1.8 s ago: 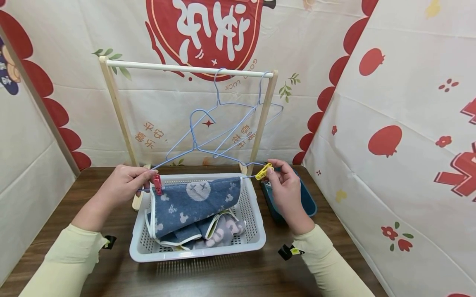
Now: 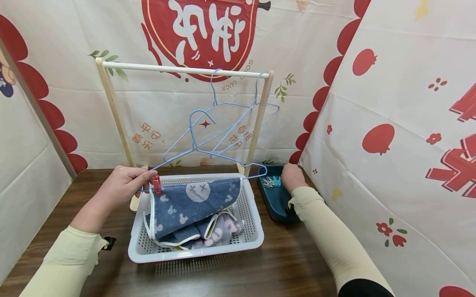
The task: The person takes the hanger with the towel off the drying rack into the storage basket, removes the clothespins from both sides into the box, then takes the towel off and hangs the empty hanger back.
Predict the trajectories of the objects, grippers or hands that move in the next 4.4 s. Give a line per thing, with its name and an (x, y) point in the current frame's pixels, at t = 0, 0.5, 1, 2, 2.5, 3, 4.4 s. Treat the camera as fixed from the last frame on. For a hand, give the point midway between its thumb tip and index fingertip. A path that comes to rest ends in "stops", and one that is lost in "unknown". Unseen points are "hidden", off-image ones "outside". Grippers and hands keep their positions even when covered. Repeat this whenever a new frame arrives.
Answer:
blue patterned towel with white trim: (191, 204) (190, 204) (190, 204) (190, 204) (190, 204) (189, 204) (182, 215)
right hand: (293, 175) (292, 175) (290, 177) (290, 173) (282, 145) (220, 172) (162, 186)

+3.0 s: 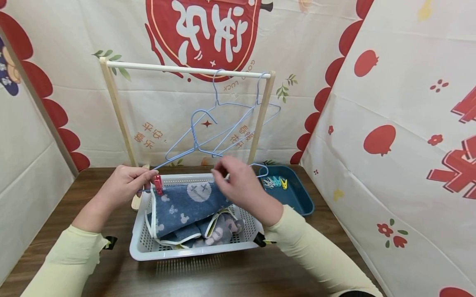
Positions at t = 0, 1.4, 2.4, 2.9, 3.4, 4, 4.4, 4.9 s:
blue patterned towel with white trim: (191, 204) (184, 214) (182, 212) (181, 212) (181, 211) (186, 207) (189, 204) (191, 201)
red clothespin: (158, 184) (162, 181) (162, 184) (162, 186) (161, 185) (179, 174) (195, 175) (241, 156)
right hand: (222, 172) (164, 186) (165, 187) (167, 183) (168, 181) (183, 178) (200, 178) (244, 157)

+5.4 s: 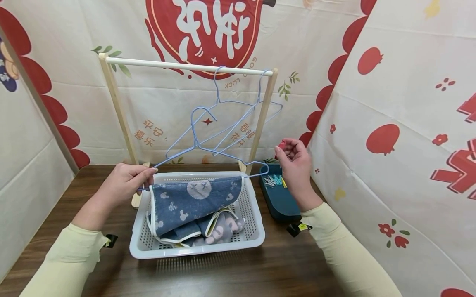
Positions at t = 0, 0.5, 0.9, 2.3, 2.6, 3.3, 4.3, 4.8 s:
red clothespin: (282, 146) (275, 165) (273, 179) (270, 185) stops
right hand: (287, 144) (280, 168) (282, 182) (279, 187) (279, 178) (264, 156) (202, 188) (205, 187)

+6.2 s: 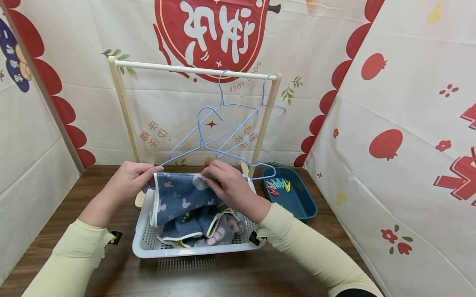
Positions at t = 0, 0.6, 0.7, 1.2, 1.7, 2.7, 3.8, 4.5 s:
blue patterned towel with white trim: (192, 196) (192, 188) (192, 188) (192, 187) (193, 185) (198, 178) (217, 179) (224, 191)
right hand: (209, 178) (210, 174) (211, 174) (214, 169) (216, 166) (225, 153) (249, 138) (253, 141)

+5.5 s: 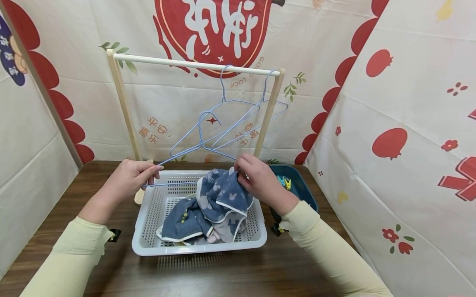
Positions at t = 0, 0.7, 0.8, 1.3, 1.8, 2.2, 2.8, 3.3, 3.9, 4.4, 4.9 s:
blue wire hanger: (202, 145) (200, 145) (200, 145) (199, 145) (198, 146) (197, 146) (176, 144) (154, 139) (111, 119) (102, 89) (129, 84)
blue patterned towel with white trim: (224, 197) (221, 203) (221, 203) (221, 205) (221, 207) stops
left hand: (167, 175) (165, 175) (166, 175) (165, 175) (163, 175) (160, 176) (137, 176) (110, 178) (69, 167) (75, 147) (103, 131)
right hand: (244, 172) (235, 193) (235, 194) (235, 196) (232, 199) (231, 198) (250, 185) (257, 187) stops

